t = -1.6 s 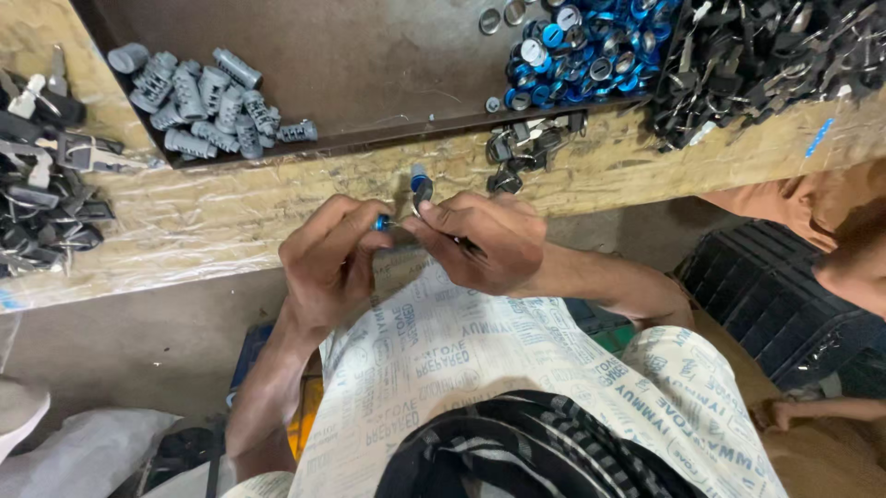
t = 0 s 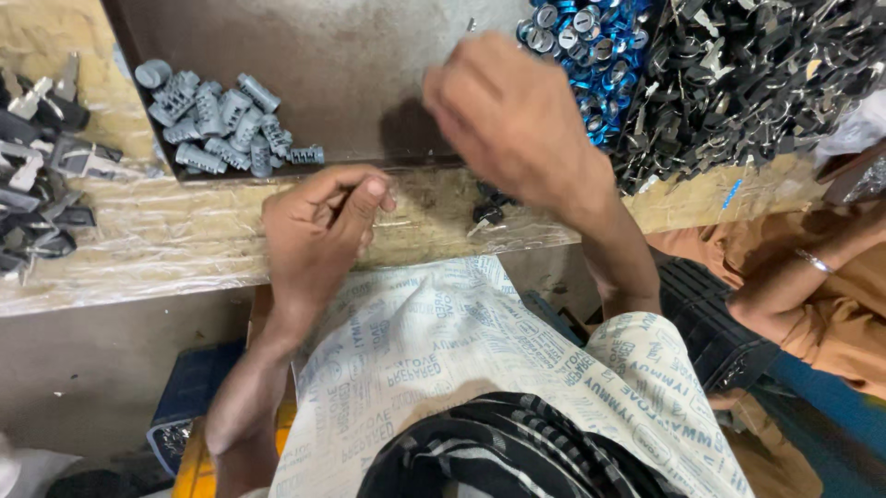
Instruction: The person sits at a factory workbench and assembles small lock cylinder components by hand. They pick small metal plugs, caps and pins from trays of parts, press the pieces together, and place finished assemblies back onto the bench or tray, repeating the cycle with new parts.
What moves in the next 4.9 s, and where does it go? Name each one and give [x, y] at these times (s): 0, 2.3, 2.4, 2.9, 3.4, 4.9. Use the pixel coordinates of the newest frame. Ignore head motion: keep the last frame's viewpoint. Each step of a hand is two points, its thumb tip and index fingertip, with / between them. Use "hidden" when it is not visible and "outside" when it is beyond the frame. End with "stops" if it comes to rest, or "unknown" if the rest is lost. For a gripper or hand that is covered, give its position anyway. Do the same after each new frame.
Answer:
left hand: [382, 188]/[393, 192] [365, 196]/[374, 203] [365, 193]/[374, 201] [381, 202]/[385, 203] [383, 202]/[380, 201] [333, 196]/[341, 199]
right hand: [438, 105]/[440, 92] outside [424, 66]/[424, 70] [418, 198]/[408, 204] [415, 193]/[402, 199] outside

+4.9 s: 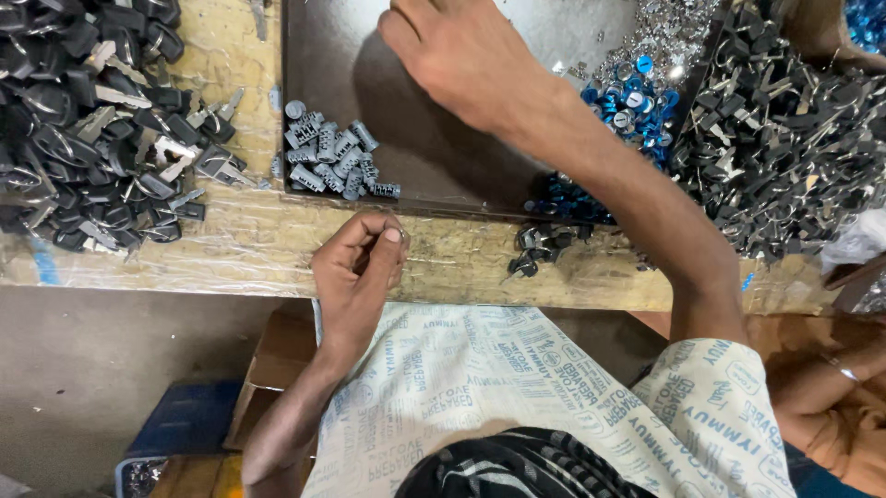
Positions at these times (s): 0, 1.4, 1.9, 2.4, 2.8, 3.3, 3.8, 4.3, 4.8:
grey slotted lock cylinder: [385, 190] [385, 190] [441, 156] [466, 150] [459, 170] [485, 224] [477, 225] [473, 229] [452, 264]
small metal shutter piece: hidden [410, 255] [377, 245] [394, 240] [430, 224] [468, 224] [462, 226] hidden hidden
left hand: [394, 236]/[400, 240] [405, 260]/[412, 254] [368, 245]/[378, 247] [385, 238]/[396, 244] [422, 219]/[435, 232] [461, 218]/[471, 233] [459, 221]/[457, 232] [472, 242]/[461, 221] [448, 263]/[448, 258]
right hand: [394, 49]/[380, 22] [419, 248]/[414, 229] [463, 177]/[463, 134] [480, 166]/[473, 139] [466, 184]/[468, 159] [485, 235]/[488, 213] [484, 232]/[485, 211] [477, 244]/[478, 222] [598, 127]/[613, 113]

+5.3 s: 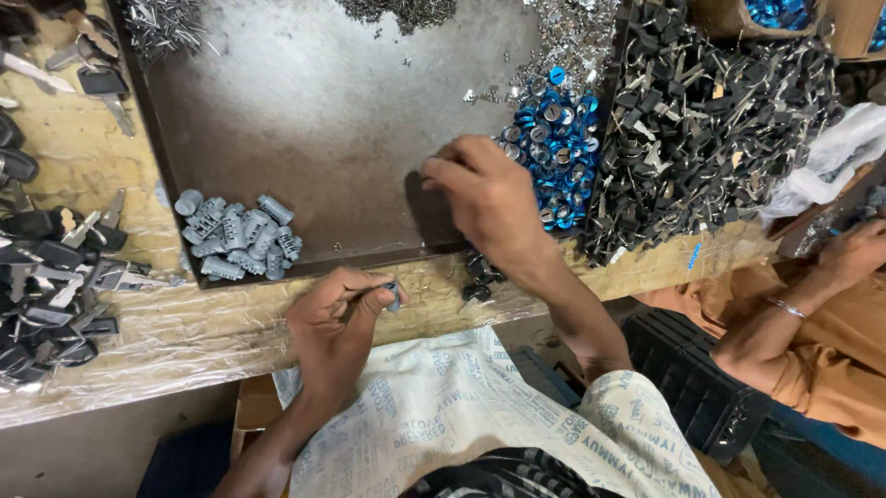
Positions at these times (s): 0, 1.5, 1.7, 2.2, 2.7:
grey slotted lock cylinder: [392, 295] [420, 371] [436, 357] [402, 322] [408, 348]
black-headed keys on a ring: [476, 292] [476, 292] [476, 292] [465, 298] [440, 329]
blue metal lock cap: hidden hidden [433, 351] [398, 317] [402, 340]
left hand: [391, 292]/[389, 285] [412, 344]/[417, 325] [433, 356]/[439, 347] [401, 315]/[395, 304] [400, 344]/[401, 322]
right hand: [451, 184]/[427, 168] [403, 384]/[427, 345] [417, 366]/[436, 353] [473, 306]/[467, 291] [442, 316]/[428, 311]

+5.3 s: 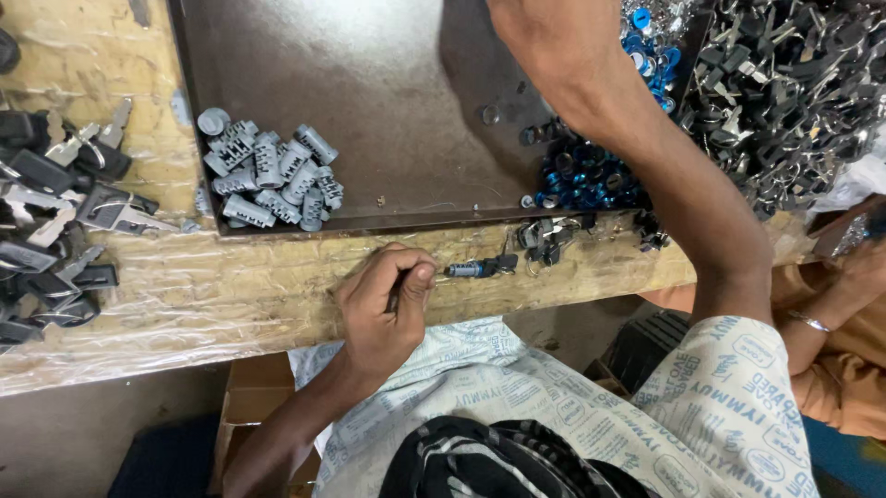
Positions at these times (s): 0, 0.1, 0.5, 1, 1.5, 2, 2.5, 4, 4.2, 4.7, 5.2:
small metal shutter piece: hidden hidden [464, 270] [461, 281] [442, 280] hidden hidden [448, 272] [445, 269] [437, 269] [428, 269]
left hand: [431, 263]/[428, 265] [424, 264]/[428, 267] [454, 277]/[455, 275] [453, 283]/[447, 277] [435, 272]/[434, 267] [423, 248]/[419, 251] [402, 249]/[407, 252] [441, 273]/[448, 268] [435, 273]/[444, 271] [417, 259]/[416, 260] [416, 262]/[436, 273]

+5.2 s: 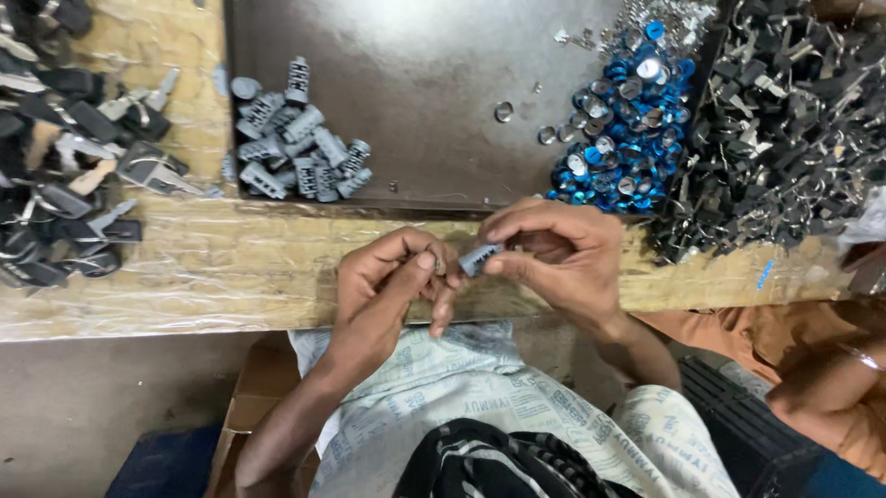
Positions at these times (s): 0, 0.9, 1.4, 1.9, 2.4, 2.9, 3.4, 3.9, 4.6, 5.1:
grey slotted lock cylinder: [470, 266] [470, 266] [470, 266] [470, 266] [470, 266] [470, 266] [470, 266] [470, 266] [470, 266] [475, 246]
grey slotted lock cylinder: [480, 257] [471, 265] [460, 262] [448, 280] [418, 267] [412, 260] [465, 313] [472, 332] [426, 281] [434, 289]
black-headed keys on a ring: [506, 266] [506, 266] [506, 266] [506, 266] [506, 266] [506, 266] [506, 266] [506, 266] [486, 273] [513, 251]
blue metal lock cap: [488, 268] [488, 268] [488, 268] [488, 268] [488, 268] [488, 268] [488, 268] [488, 268] [488, 268] [500, 250]
blue metal lock cap: hidden hidden hidden hidden hidden [504, 149] [481, 311] [472, 320] [426, 278] [435, 287]
small metal shutter piece: [438, 264] [457, 263] hidden hidden hidden hidden hidden hidden hidden hidden
left hand: [426, 256]/[445, 269] [449, 261]/[449, 268] [448, 257]/[441, 261] [455, 285]/[442, 269] [413, 263]/[411, 247] [415, 260]/[409, 245] [468, 310]/[466, 298] [465, 326]/[463, 308] [428, 274]/[427, 261] [435, 297]/[441, 275]
right hand: [483, 254]/[486, 226] [462, 272]/[484, 252] [460, 266]/[475, 251] [452, 291]/[471, 279] [524, 156]/[530, 140] [504, 164]/[515, 161] [486, 314]/[492, 298] [470, 351]/[488, 310] [511, 281]/[503, 248] [537, 251]/[527, 233]

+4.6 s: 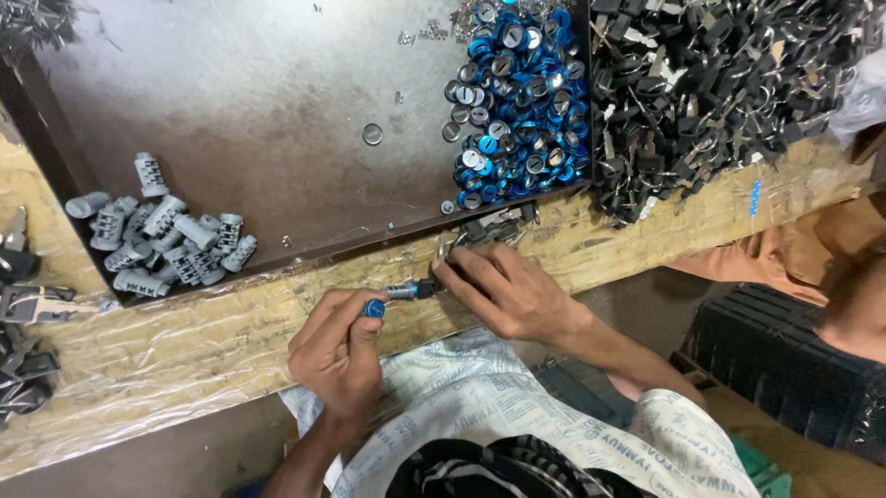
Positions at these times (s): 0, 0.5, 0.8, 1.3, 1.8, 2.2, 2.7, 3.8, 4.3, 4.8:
grey slotted lock cylinder: [401, 290] [394, 270] [428, 225] [431, 294] [406, 291] [338, 287] hidden hidden hidden hidden
grey slotted lock cylinder: [374, 310] [370, 321] [369, 324] [359, 323] [339, 320] hidden hidden hidden hidden hidden
black-headed keys on a ring: [432, 285] [439, 262] [410, 269] [392, 311] [377, 318] [374, 298] hidden hidden hidden hidden
blue metal lock cap: [414, 289] [419, 267] [420, 247] [406, 306] [387, 308] [350, 293] hidden hidden hidden hidden
blue metal lock cap: [374, 307] [371, 320] [370, 323] [360, 321] [340, 318] hidden hidden hidden hidden hidden
left hand: [372, 303]/[372, 289] [364, 333]/[381, 303] [364, 332]/[377, 303] [363, 321]/[364, 298] [343, 317]/[342, 302] [381, 307]/[381, 304] [398, 302]/[403, 306] [376, 296]/[376, 282] [383, 299]/[384, 296] [381, 304]/[395, 311]
right hand: [467, 283]/[443, 255] [465, 253]/[452, 236] [432, 285]/[435, 263] [402, 319]/[420, 312] [388, 333]/[405, 331] [400, 311]/[409, 305] [485, 46]/[464, 20] [378, 140]/[367, 125] [379, 40]/[375, 32] [426, 298]/[420, 304]

